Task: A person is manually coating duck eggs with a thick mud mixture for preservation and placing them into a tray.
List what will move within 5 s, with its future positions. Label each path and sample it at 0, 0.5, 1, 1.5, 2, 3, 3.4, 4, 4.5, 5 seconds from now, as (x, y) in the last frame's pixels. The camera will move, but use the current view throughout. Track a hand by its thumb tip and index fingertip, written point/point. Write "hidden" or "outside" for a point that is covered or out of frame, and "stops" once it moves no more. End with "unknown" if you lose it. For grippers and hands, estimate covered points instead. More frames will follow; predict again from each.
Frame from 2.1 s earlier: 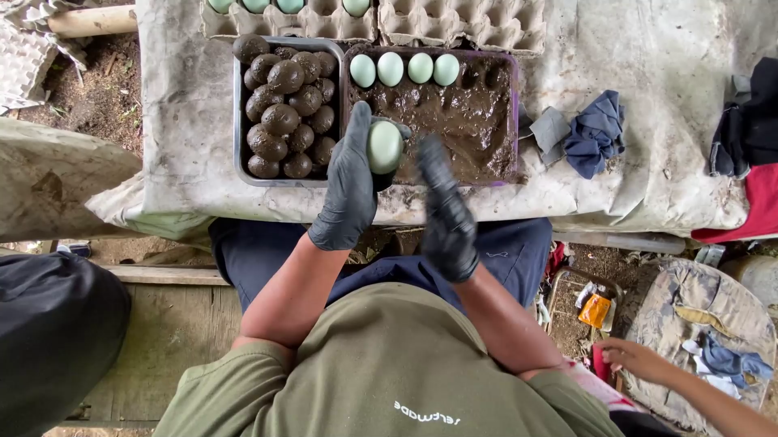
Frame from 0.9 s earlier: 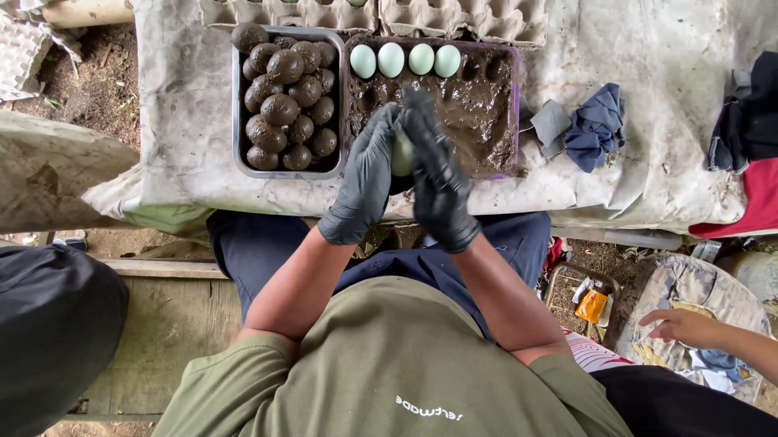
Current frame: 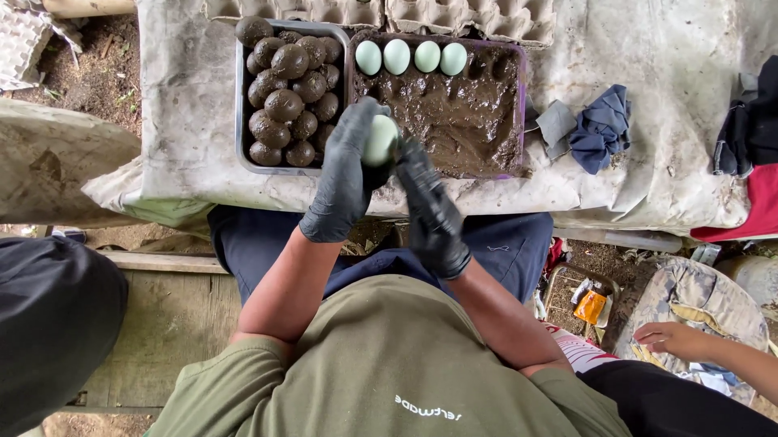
pale green duck egg: (379, 141) (376, 134) (379, 133) (385, 129) (366, 131) (409, 164) (400, 160) (420, 180) (416, 181) (406, 178)
small gray-green sandpaper piece: (412, 159) (407, 173) (403, 187) hidden hidden hidden (438, 133) (430, 147) (415, 152) hidden
left hand: (379, 102)/(383, 111) (355, 86)/(379, 102) (351, 94)/(386, 106) (373, 96)/(391, 98) (347, 93)/(374, 105) (393, 139)/(407, 135) (393, 131)/(404, 138) (413, 145)/(423, 140) (416, 153)/(425, 158) (402, 146)/(411, 155)
right hand: (408, 193)/(396, 167) (396, 213)/(377, 196) (418, 198)/(403, 174) (416, 181)/(406, 158) (400, 202)/(383, 181) (411, 149)/(404, 125) (446, 145)/(440, 103) (433, 157)/(430, 126) (424, 168)/(417, 142) (435, 163)/(432, 128)

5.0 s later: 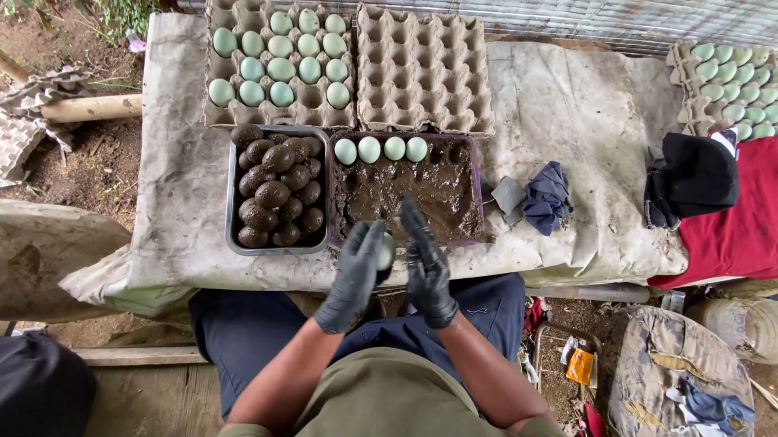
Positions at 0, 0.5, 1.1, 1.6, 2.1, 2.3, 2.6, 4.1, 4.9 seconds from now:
pale green duck egg: (383, 250) (381, 243) (382, 237) (393, 246) (385, 250) (352, 226) (384, 245) (359, 238) (361, 232)
left hand: (377, 223)/(385, 230) (362, 218)/(384, 220) (394, 219)/(390, 222) (386, 225)/(394, 226) (379, 224)/(381, 218) (337, 200)/(354, 202) (397, 230)/(401, 233) (351, 211)/(360, 198) (346, 201)/(359, 215)
right hand: (407, 236)/(401, 207) (400, 241)/(396, 208) (395, 242)/(392, 216) (399, 234)/(394, 204) (384, 234)/(380, 209) (379, 274)/(368, 245) (400, 233)/(394, 212) (392, 262)/(382, 235) (377, 282)/(366, 253)

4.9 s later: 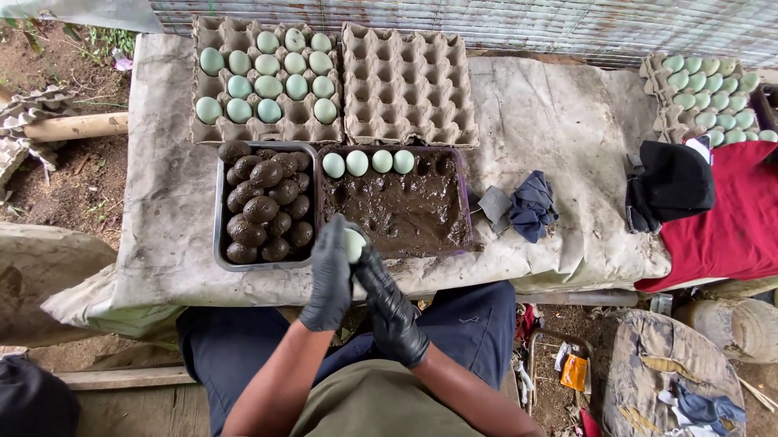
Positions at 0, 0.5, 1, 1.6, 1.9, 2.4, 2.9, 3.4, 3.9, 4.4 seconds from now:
pale green duck egg: (351, 245) (355, 248) (358, 250) (357, 250) (377, 268) hidden hidden hidden hidden (375, 261)
small gray-green sandpaper piece: hidden (377, 232) (389, 260) (384, 247) (382, 241) hidden hidden hidden hidden hidden
left hand: (336, 215)/(349, 229) (380, 246)/(386, 239) (358, 231)/(353, 234) (347, 227)/(360, 237) (384, 235)/(388, 251) (367, 227)/(370, 241) (370, 240)/(369, 249) (389, 259)/(389, 256) (361, 224)/(368, 227) (381, 234)/(377, 224)
right hand: (368, 295)/(356, 266) (388, 245)/(380, 219) (407, 257)/(401, 232) (369, 303)/(358, 277) (385, 258)/(383, 239) (371, 274)/(353, 267) (365, 298)/(353, 291) (355, 308)/(342, 298) (365, 283)/(353, 261) (388, 272)/(381, 257)

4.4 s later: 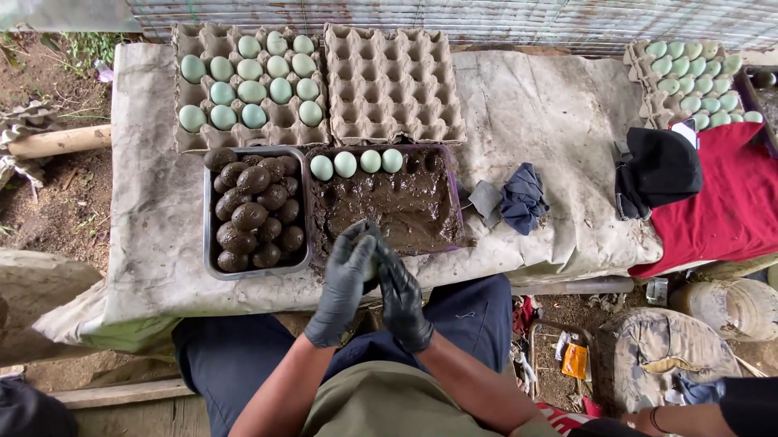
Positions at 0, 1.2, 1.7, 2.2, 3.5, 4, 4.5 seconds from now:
pale green duck egg: (367, 261) (329, 248) (339, 243) (350, 245) hidden hidden hidden
left hand: (372, 234)/(367, 224) (314, 227)/(322, 218) (327, 223)/(334, 224) (338, 223)/(346, 223) (373, 244)/(383, 241) (369, 245)/(371, 226) (363, 239)/(360, 220)
right hand: (381, 271)/(373, 256) (398, 285)/(379, 257) (412, 288)/(388, 262) (371, 288)/(357, 261) (391, 261)/(381, 234) (385, 259)/(376, 232) (373, 260)/(364, 237)

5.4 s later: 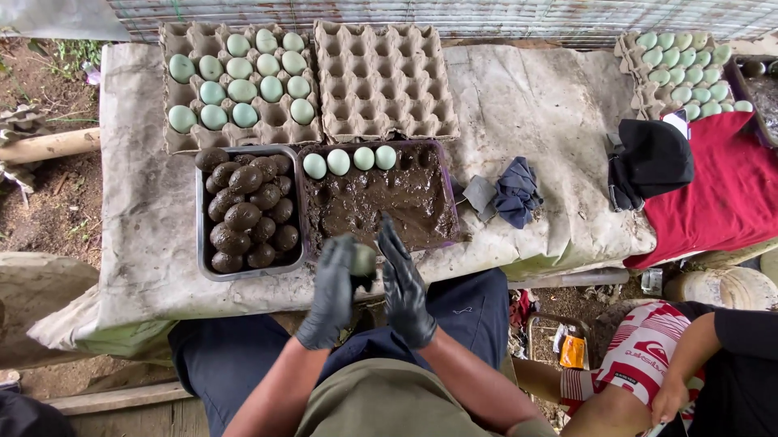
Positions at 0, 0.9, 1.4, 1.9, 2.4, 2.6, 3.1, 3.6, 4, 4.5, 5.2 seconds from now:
pale green duck egg: (361, 260) hidden hidden hidden (347, 247) (367, 261) (355, 232) (344, 232) (326, 237) (345, 249) (354, 267)
small gray-green sandpaper piece: hidden hidden (373, 232) (383, 239) (395, 240) (399, 240) (405, 232) hidden hidden hidden (365, 268)
left hand: (344, 234)/(355, 242) (378, 239)/(369, 244) (373, 246)/(379, 250) (387, 249)/(390, 253) (330, 229)/(342, 232) (368, 244)/(368, 246) (343, 219)/(348, 213) (343, 223)/(341, 210) (307, 223)/(331, 214) (345, 241)/(348, 228) (350, 245)/(356, 239)
right hand: (385, 259)/(376, 230) (369, 253)/(367, 227) (367, 255)/(368, 230) (378, 241)/(379, 225) (357, 296)/(347, 272) (398, 253)/(397, 227) (418, 250)/(417, 232) (399, 267)/(387, 239) (379, 280)/(363, 254) (383, 261)/(377, 239) (380, 273)/(365, 261)

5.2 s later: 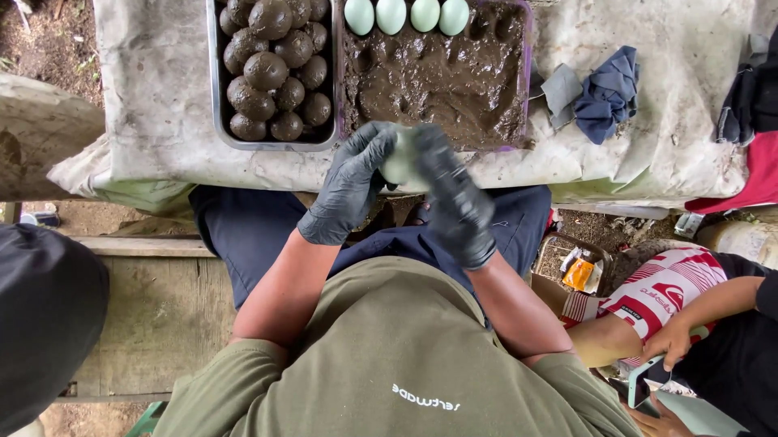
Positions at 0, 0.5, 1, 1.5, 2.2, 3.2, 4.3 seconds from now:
pale green duck egg: (396, 158) (391, 156) (385, 154) (370, 141) (378, 144) (397, 164) hidden
small gray-green sandpaper piece: (411, 161) (386, 174) (428, 141) (392, 187) (431, 133) (419, 139) (377, 158)
left hand: (397, 130)/(403, 123) (368, 124)/(385, 101) (368, 113)/(395, 116) (352, 100)/(376, 118) (374, 109)/(385, 122) (387, 128)/(405, 145) (362, 123)/(383, 128)
right hand: (427, 170)/(413, 153) (409, 181)/(391, 154) (441, 163)/(440, 140) (416, 196)/(387, 180) (430, 141)/(430, 122) (415, 159)/(412, 130) (392, 189)/(375, 158)

